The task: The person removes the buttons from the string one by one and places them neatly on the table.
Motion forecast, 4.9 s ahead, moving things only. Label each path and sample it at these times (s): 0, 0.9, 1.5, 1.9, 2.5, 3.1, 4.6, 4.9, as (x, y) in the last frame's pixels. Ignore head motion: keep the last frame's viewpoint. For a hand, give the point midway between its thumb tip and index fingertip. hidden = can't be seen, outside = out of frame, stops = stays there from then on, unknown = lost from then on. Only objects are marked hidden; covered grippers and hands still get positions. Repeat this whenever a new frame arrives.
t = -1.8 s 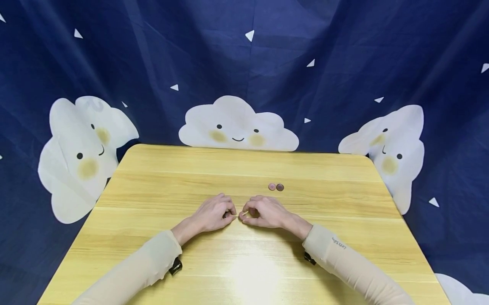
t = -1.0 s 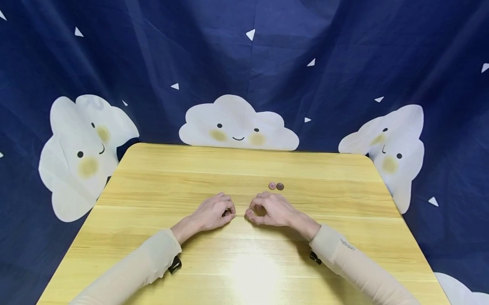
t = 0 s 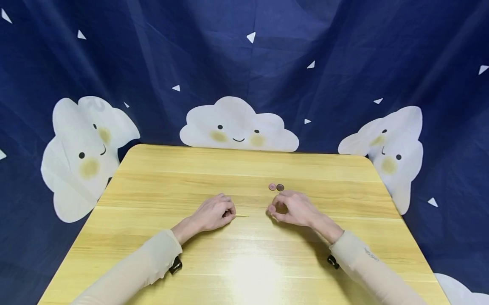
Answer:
pink round button: (269, 212) (289, 193) (290, 188) stops
right hand: (272, 213) (291, 194) (290, 190) (289, 189) (288, 189) (287, 189) (258, 206) (249, 216)

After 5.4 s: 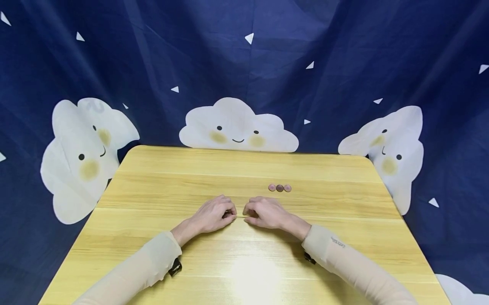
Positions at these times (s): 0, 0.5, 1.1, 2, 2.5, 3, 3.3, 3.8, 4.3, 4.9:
pink round button: hidden hidden (234, 218) (237, 218) (240, 218) (240, 217) (243, 217) (245, 217) stops

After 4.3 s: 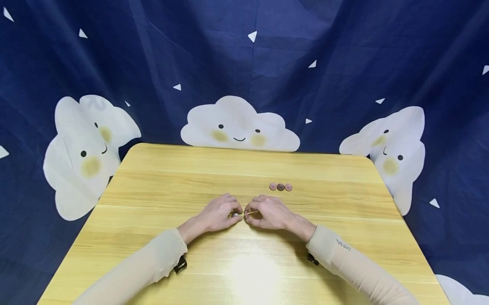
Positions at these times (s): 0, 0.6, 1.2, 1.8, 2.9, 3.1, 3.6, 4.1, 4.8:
pink round button: (246, 217) (248, 216) (256, 216) (260, 216) (289, 201) (294, 198) (298, 194) (296, 190) (296, 189)
right hand: (245, 218) (248, 218) (255, 217) (259, 217) (291, 202) (295, 198) (298, 194) stops

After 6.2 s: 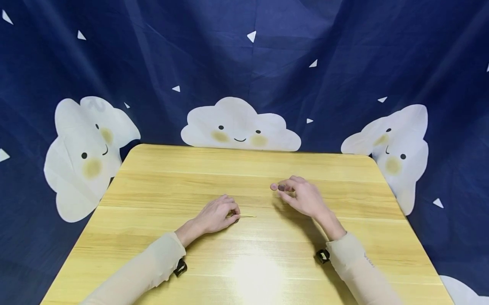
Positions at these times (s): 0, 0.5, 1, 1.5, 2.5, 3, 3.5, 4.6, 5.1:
right hand: (277, 191) (257, 205) (247, 217) (247, 221) (250, 218) (252, 217) (253, 217) (246, 220) (241, 222)

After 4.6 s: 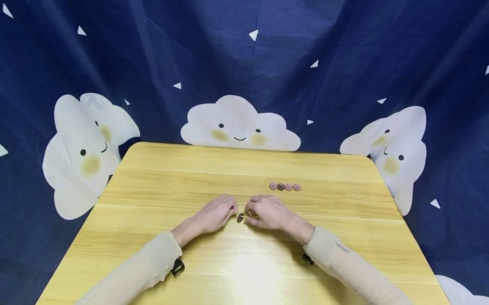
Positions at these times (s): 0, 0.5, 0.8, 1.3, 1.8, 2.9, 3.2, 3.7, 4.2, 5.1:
dark brown round button: (240, 218) (240, 217) (238, 217) (239, 217) (242, 215) (245, 216) (245, 215) (246, 216) (248, 216) (259, 216)
right hand: (245, 219) (240, 221) (238, 221) (238, 221) (240, 220) (242, 219) (243, 220) (242, 221) (245, 220) (257, 218)

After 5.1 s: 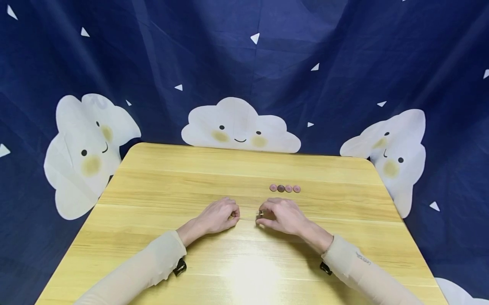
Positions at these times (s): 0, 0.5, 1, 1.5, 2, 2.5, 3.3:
dark brown round button: (259, 218) (266, 215) (284, 206) (299, 196) (305, 192) stops
right hand: (257, 219) (265, 217) (283, 208) (297, 198) (304, 195) stops

